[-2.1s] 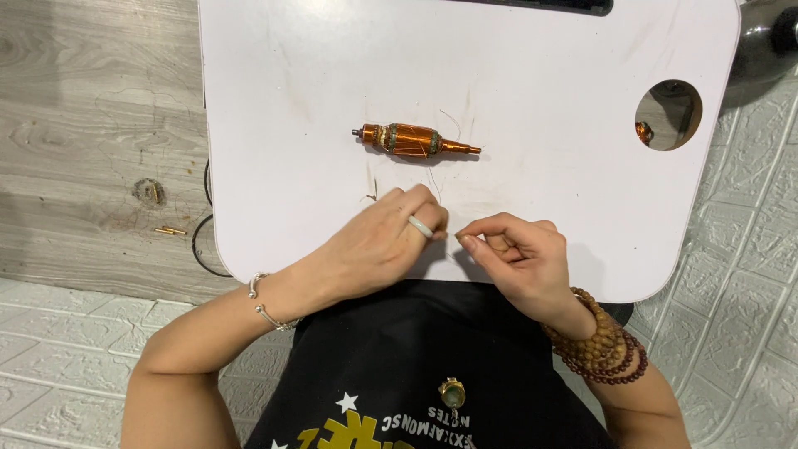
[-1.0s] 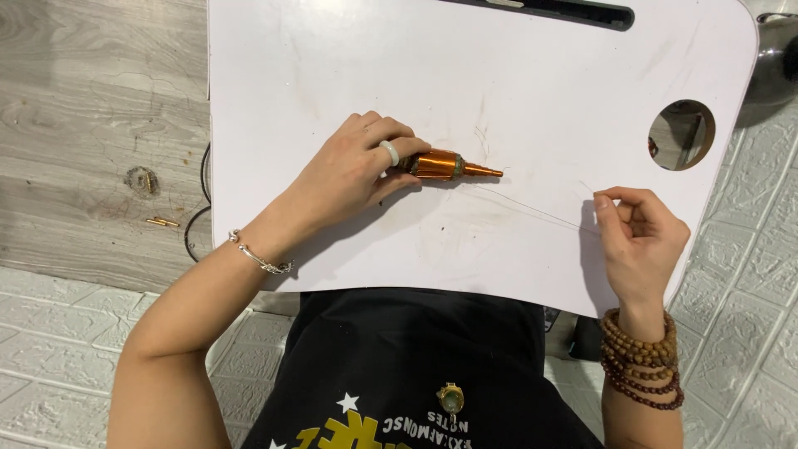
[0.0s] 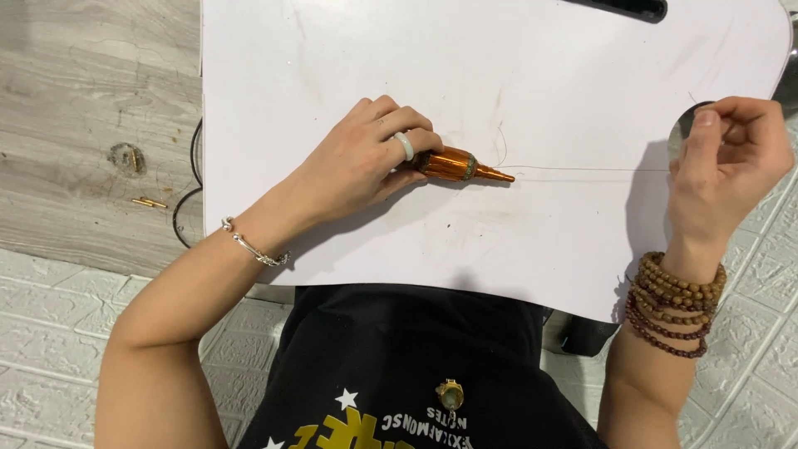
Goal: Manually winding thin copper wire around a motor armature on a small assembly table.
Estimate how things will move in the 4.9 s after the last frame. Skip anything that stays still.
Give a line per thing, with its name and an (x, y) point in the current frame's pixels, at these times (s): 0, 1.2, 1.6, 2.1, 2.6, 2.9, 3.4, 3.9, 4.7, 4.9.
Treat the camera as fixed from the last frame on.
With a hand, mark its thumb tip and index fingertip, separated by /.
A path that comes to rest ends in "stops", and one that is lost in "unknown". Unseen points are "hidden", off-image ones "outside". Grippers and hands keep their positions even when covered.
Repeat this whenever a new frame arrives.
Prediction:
copper-wound motor armature: (445, 163) (445, 168) (445, 168) (442, 170) (452, 171) (456, 171) (459, 171) (458, 172) (478, 163) (479, 161)
thin copper wire: (586, 168) (565, 208) (477, 253) (473, 250) (476, 238) (469, 225) (467, 213) (473, 212) (483, 209) hidden
left hand: (423, 171)/(442, 145) (423, 171)/(437, 152) (424, 177)/(439, 153) (432, 187)/(437, 157) (441, 190)/(445, 157) (442, 188)/(447, 155) (445, 188)/(451, 153) (444, 186)/(447, 150) (457, 178)/(462, 144) (460, 176)/(465, 143)
right hand: (712, 102)/(707, 115) (665, 144)/(658, 146) (503, 188)/(505, 182) (485, 188)/(486, 184) (486, 184)/(485, 182) (490, 183)/(487, 176) (493, 185)/(492, 184) (496, 188)/(497, 184) (510, 180)/(510, 178) (506, 175)/(505, 174)

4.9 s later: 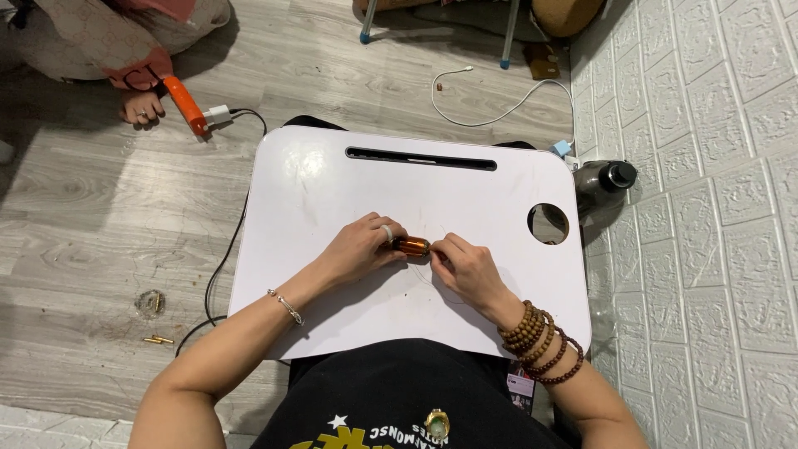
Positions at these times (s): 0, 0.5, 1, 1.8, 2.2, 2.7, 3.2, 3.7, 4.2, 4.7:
copper-wound motor armature: (414, 246) (415, 247) (414, 246) (414, 250) (414, 249) (414, 247) (414, 248) (392, 238) stops
thin copper wire: hidden hidden hidden (423, 282) (423, 281) (423, 280) (423, 279) (445, 241) (424, 255) (414, 255)
left hand: (404, 257)/(404, 238) (406, 258)/(404, 237) (405, 258)/(404, 235) (394, 253)/(393, 239) (393, 253)/(394, 240) (394, 253)/(394, 238) (387, 249)/(392, 242) (354, 236)/(356, 235) (328, 230)/(329, 233) (302, 224)/(303, 227)
right hand: (433, 253)/(432, 253) (443, 255)/(440, 254) (439, 254)/(439, 250) (437, 254)/(437, 255) (434, 253)/(435, 255) (433, 253)/(433, 253) (436, 254)/(436, 253) (459, 247)/(456, 239) (456, 242)/(448, 228) (436, 238)/(430, 220)

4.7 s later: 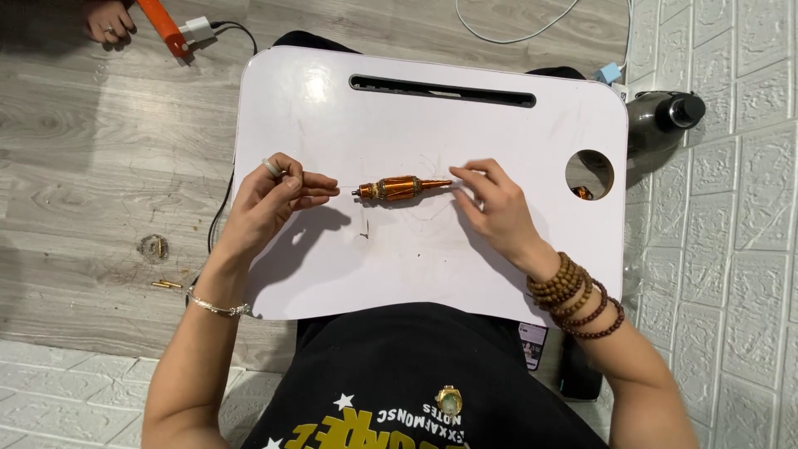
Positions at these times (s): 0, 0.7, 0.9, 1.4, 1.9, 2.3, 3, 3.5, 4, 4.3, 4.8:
copper-wound motor armature: (398, 188) (425, 194) (429, 199) (424, 205) (431, 195) (445, 186) (449, 188) (451, 189) (451, 185) stops
thin copper wire: (430, 215) (305, 175) (315, 161) hidden hidden hidden (525, 167) (537, 160) (537, 161) (529, 159) (532, 153)
left hand: (297, 177)/(299, 180) (186, 141)/(187, 145) (184, 115)/(184, 117) (323, 18)/(322, 24) (458, 218)/(419, 159) (431, 207)/(434, 179) (436, 206)/(434, 185) (438, 203)/(440, 174) (438, 196)/(444, 188) stops
right hand: (456, 191)/(450, 169) (467, 200)/(468, 192) (467, 226)/(471, 211) (434, 178)/(396, 170) (454, 201)/(452, 210) (466, 191)/(459, 177) (475, 194)/(476, 207) (472, 196)/(478, 210) (467, 195)/(475, 212) (469, 193)/(479, 213) (480, 192)/(485, 211)

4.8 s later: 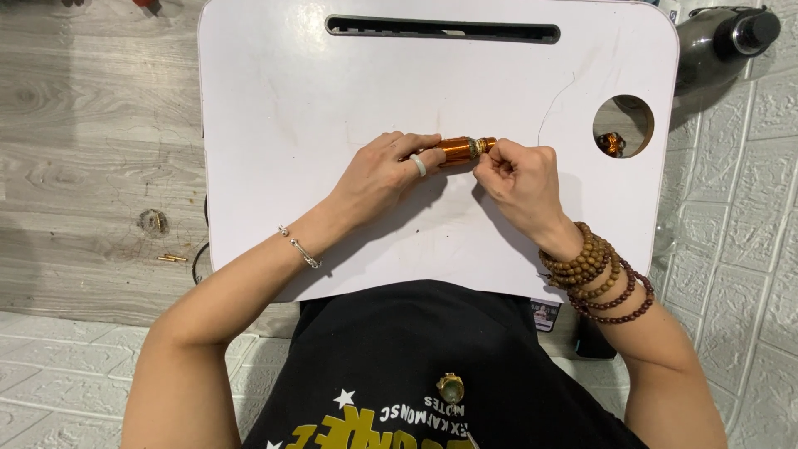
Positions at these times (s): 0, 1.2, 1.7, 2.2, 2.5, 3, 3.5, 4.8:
copper-wound motor armature: (454, 151) (454, 140) (456, 139) (463, 140) (443, 97) (448, 105) (435, 100) (416, 91)
thin copper wire: (550, 106) (560, 111) (558, 107) (554, 107) (471, 142) (452, 160) (444, 165) (441, 188)
left hand: (434, 164)/(442, 154) (441, 157)/(441, 146) (440, 155)/(441, 143) (469, 158)/(455, 130) (453, 107)/(457, 69) (437, 100)/(459, 71) (422, 92)/(452, 48) (410, 88)/(437, 28)
right hand: (486, 157)/(492, 180) (484, 151)/(490, 173) (492, 147)/(496, 168) (489, 144)/(490, 164) (482, 165)/(471, 168) (455, 170)/(453, 196) (449, 180)/(449, 209) (449, 220)/(446, 234)

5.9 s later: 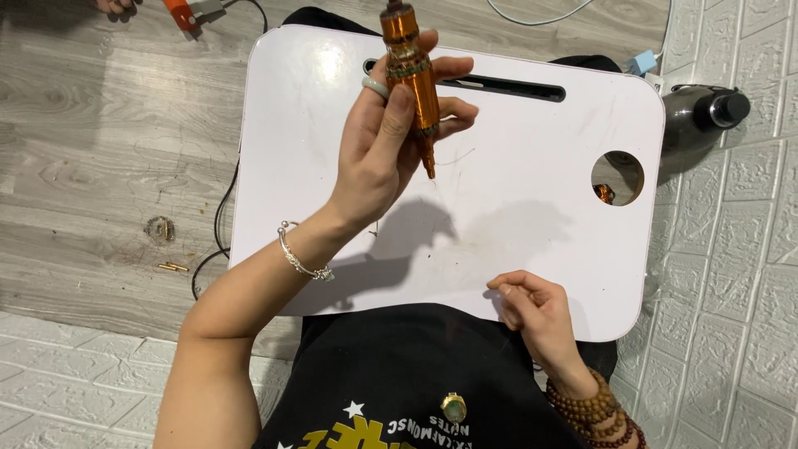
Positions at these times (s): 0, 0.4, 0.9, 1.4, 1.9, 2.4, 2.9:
copper-wound motor armature: (416, 95) (436, 117) (429, 158) (428, 185) stops
thin copper wire: (459, 231) (471, 174) (469, 235) (459, 225) (458, 226) (446, 238) (463, 217)
left hand: (406, 90)/(432, 41) (429, 118)/(451, 77) (434, 160)/(439, 135) (416, 189)/(418, 170) (451, 219)/(453, 212) (431, 239)/(437, 238) (419, 214)/(428, 192)
right hand: (499, 286)/(487, 287) (516, 258)/(534, 211) (564, 244)/(534, 258) (513, 212)/(499, 214) (472, 229)/(464, 231) (462, 235)/(453, 235) (482, 215)/(480, 214)

